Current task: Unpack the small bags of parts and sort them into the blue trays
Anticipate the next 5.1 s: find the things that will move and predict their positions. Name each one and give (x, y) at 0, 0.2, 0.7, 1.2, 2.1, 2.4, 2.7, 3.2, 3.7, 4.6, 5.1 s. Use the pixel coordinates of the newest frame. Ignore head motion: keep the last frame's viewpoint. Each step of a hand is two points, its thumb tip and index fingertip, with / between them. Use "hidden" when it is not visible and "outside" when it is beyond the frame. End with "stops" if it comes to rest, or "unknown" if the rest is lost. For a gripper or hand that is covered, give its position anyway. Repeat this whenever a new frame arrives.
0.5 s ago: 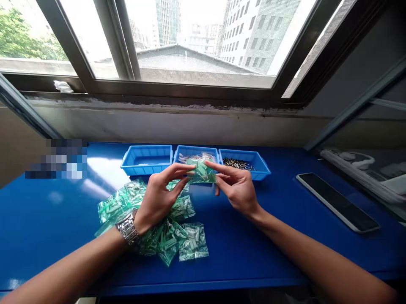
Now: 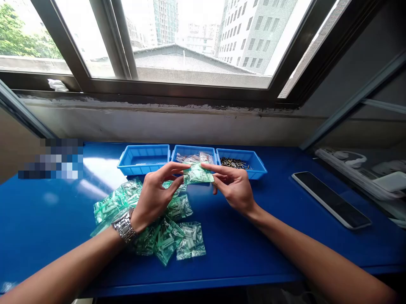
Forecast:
green bag of small parts: (198, 175) (196, 175) (195, 175) (195, 175) (161, 166) (150, 163) (140, 160) stops
green bag of small parts: hidden hidden hidden hidden (177, 186) (190, 183) (200, 171) (196, 172) (198, 174) (199, 176) (197, 178)
left hand: (187, 176)/(190, 167) (191, 177)/(187, 183) (192, 175)/(186, 184) (190, 176)/(187, 179) (161, 158)/(159, 159) (182, 163)/(180, 166) (198, 171)/(193, 177) (194, 176)/(187, 181) (192, 178)/(191, 176) (190, 175)/(189, 174) (194, 174)/(185, 182)
right hand: (207, 176)/(201, 164) (203, 174)/(206, 186) (203, 173)/(202, 183) (205, 175)/(202, 184) (185, 193)/(178, 186) (197, 179)/(196, 182) (209, 165)/(206, 170) (204, 174)/(201, 177) (205, 176)/(199, 169) (204, 179)/(199, 177) (203, 176)/(210, 191)

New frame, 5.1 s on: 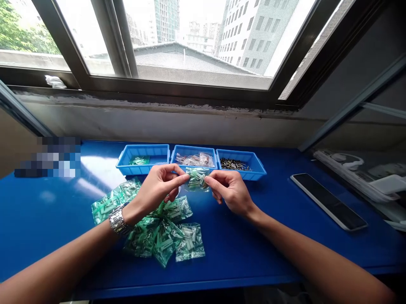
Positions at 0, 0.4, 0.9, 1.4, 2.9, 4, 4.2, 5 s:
green bag of small parts: (197, 179) (197, 173) (197, 169) (197, 177) (147, 160) stops
green bag of small parts: (180, 208) (180, 208) (180, 208) (180, 208) (180, 208) (195, 182) (195, 180) (195, 178)
left hand: (194, 175)/(185, 182) (192, 174)/(187, 178) (189, 176)/(191, 165) (193, 178)/(190, 180) (138, 149)/(136, 146) (195, 177)/(191, 183) (192, 177)/(189, 182) (189, 177)/(189, 179)
right hand: (203, 177)/(210, 192) (203, 176)/(198, 176) (208, 177)/(202, 163) (204, 177)/(204, 184) (193, 205)/(188, 201) (204, 178)/(199, 186) (202, 181)/(200, 186) (204, 176)/(198, 177)

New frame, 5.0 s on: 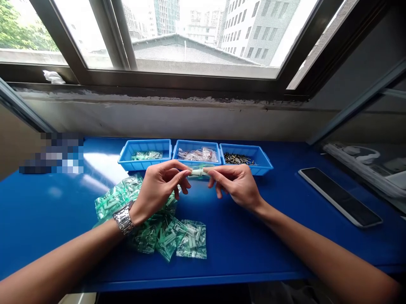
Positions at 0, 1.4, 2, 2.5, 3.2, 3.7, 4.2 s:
green bag of small parts: (199, 173) (198, 174) (200, 166) (200, 166) (199, 173) (198, 164) (185, 167)
left hand: (192, 172)/(191, 174) (193, 169)/(185, 181) (193, 171)/(192, 164) (190, 172)/(192, 163) (194, 170)/(187, 179) (191, 171)/(192, 159) (178, 154)/(175, 167)
right hand: (208, 171)/(201, 172) (205, 174)/(206, 184) (208, 171)/(201, 159) (210, 171)/(202, 157) (205, 172)/(206, 183) (208, 171)/(202, 156) (208, 171)/(205, 186)

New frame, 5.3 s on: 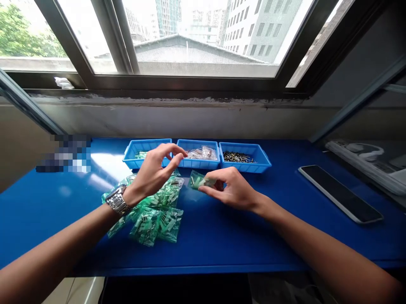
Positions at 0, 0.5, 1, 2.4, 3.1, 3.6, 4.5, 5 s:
green bag of small parts: (199, 181) (197, 173) (196, 173) (197, 171) (197, 170) (195, 165) (152, 153) (152, 153)
left hand: (184, 154)/(187, 158) (196, 172)/(192, 175) (196, 172)/(190, 179) (195, 171)/(188, 181) (192, 173)/(190, 174) (185, 170)/(190, 162) (148, 150)/(147, 141) (169, 174)/(168, 176)
right hand: (198, 189)/(208, 193) (201, 174)/(200, 178) (200, 174)/(198, 175) (203, 171)/(204, 182) (204, 173)/(199, 172) (207, 173)/(200, 159) (197, 188)/(200, 200) (198, 188)/(200, 200)

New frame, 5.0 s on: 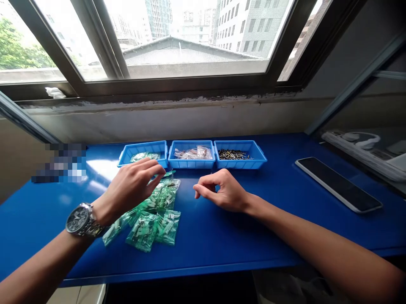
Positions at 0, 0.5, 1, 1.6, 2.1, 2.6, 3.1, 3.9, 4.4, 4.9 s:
green bag of small parts: (166, 177) (193, 169) (192, 173) (191, 169) (192, 166) (192, 173) (191, 172) (174, 157) (138, 156) (138, 156)
left hand: (165, 176)/(164, 178) (192, 168)/(188, 171) (190, 170)/(189, 176) (185, 171)/(188, 167) (182, 171)/(187, 156) (186, 169)/(186, 179) (185, 169)/(188, 175) (164, 150)/(164, 164) (154, 208)/(158, 202) (169, 182)/(181, 182)
right hand: (193, 188)/(197, 200) (199, 167)/(200, 174) (197, 172)/(202, 183) (199, 170)/(193, 166) (202, 170)/(195, 156) (199, 168)/(202, 180) (200, 169)/(194, 170) (201, 168)/(201, 185) (197, 175)/(198, 190) (195, 177)/(197, 193)

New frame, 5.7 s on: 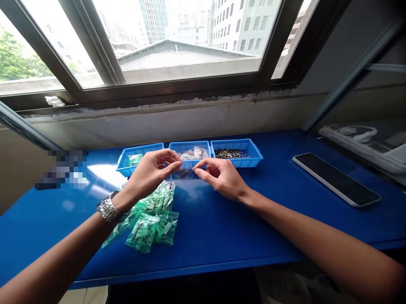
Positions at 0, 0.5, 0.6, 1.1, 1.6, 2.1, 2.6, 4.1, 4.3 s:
clear bag of screws: (185, 173) (192, 173) (190, 172) (188, 168) (188, 168) (189, 177) (191, 168) (189, 153) (189, 153)
left hand: (187, 162)/(183, 166) (192, 170)/(188, 176) (191, 169)/(186, 176) (182, 170)/(185, 167) (183, 170)/(185, 167) (189, 170)/(183, 179) (187, 173)/(187, 172) (183, 179)/(189, 179) (181, 169)/(192, 169)
right hand: (194, 171)/(195, 175) (195, 168)/(198, 173) (194, 170)/(197, 174) (196, 169)/(191, 163) (196, 170)/(192, 163) (193, 171)/(198, 180) (195, 169)/(191, 166) (193, 170)/(192, 175) (188, 181)/(192, 173)

